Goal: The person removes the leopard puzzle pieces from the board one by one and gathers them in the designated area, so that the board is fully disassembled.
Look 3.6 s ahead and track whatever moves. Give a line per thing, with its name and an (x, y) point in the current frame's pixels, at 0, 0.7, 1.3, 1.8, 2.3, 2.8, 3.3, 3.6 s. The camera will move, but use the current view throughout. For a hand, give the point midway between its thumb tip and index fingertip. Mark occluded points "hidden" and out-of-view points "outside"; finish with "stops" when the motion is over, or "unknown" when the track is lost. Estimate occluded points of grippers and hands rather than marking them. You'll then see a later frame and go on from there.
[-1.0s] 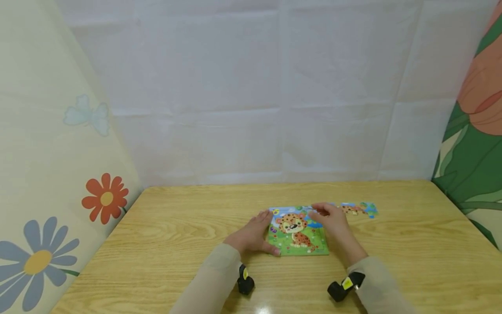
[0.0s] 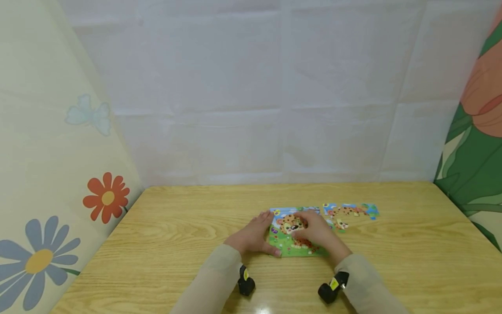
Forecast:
leopard face puzzle piece: (295, 228) (296, 228) (296, 228) (296, 227) (298, 224) (302, 221) (308, 217) (314, 216)
right hand: (275, 221) (276, 225) (276, 226) (276, 225) (277, 223) (280, 218) (286, 215) (290, 213)

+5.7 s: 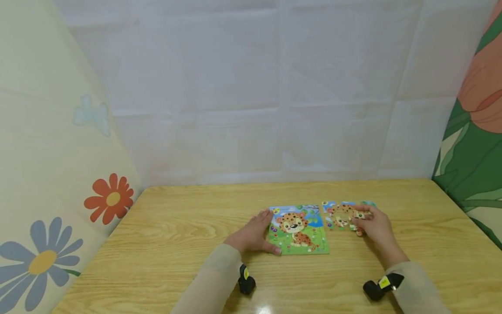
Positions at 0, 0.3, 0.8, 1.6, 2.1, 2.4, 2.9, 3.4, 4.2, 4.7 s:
right hand: (335, 212) (335, 214) (336, 218) (315, 205) (294, 213) (289, 218) (286, 225) (285, 224) (284, 223) (288, 217)

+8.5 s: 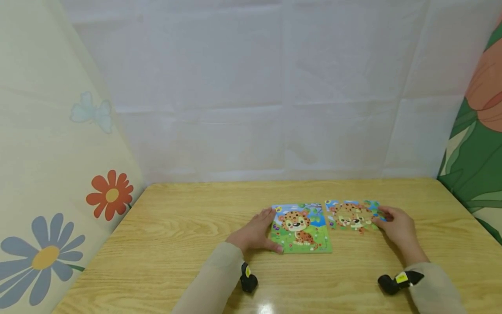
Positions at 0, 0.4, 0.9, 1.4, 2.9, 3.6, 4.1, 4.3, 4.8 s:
right hand: (358, 212) (360, 205) (340, 199) (306, 205) (267, 235) (266, 234) (266, 233) stops

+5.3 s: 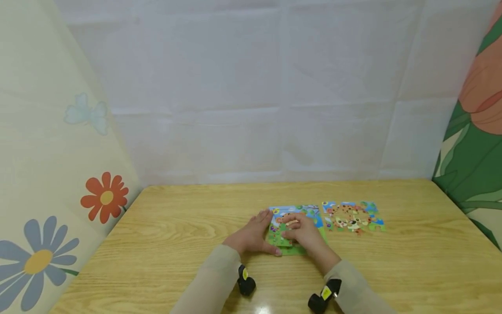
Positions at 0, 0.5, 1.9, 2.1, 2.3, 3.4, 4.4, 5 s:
green grass corner puzzle piece: (283, 237) (294, 233) (337, 241) (341, 242) (341, 242) (341, 237) stops
right hand: (265, 226) (275, 220) (317, 229) (319, 230) (320, 231) (321, 228) (289, 224) (276, 236)

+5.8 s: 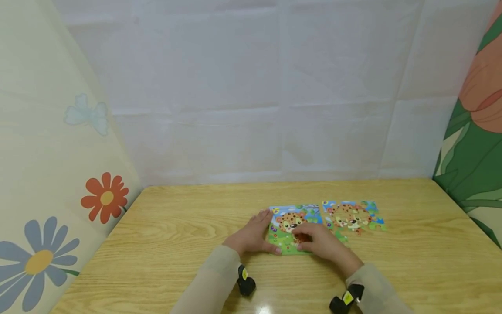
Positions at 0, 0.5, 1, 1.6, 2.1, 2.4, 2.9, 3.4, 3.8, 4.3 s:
leopard legs and grass puzzle piece: (297, 242) (297, 242) (297, 242) (297, 242) (297, 241) (296, 241) (297, 239) (303, 233) (320, 230) (343, 234)
right hand: (277, 238) (276, 235) (274, 232) (274, 236) (274, 237) (275, 237) (273, 236) (281, 227) (298, 223) (320, 224)

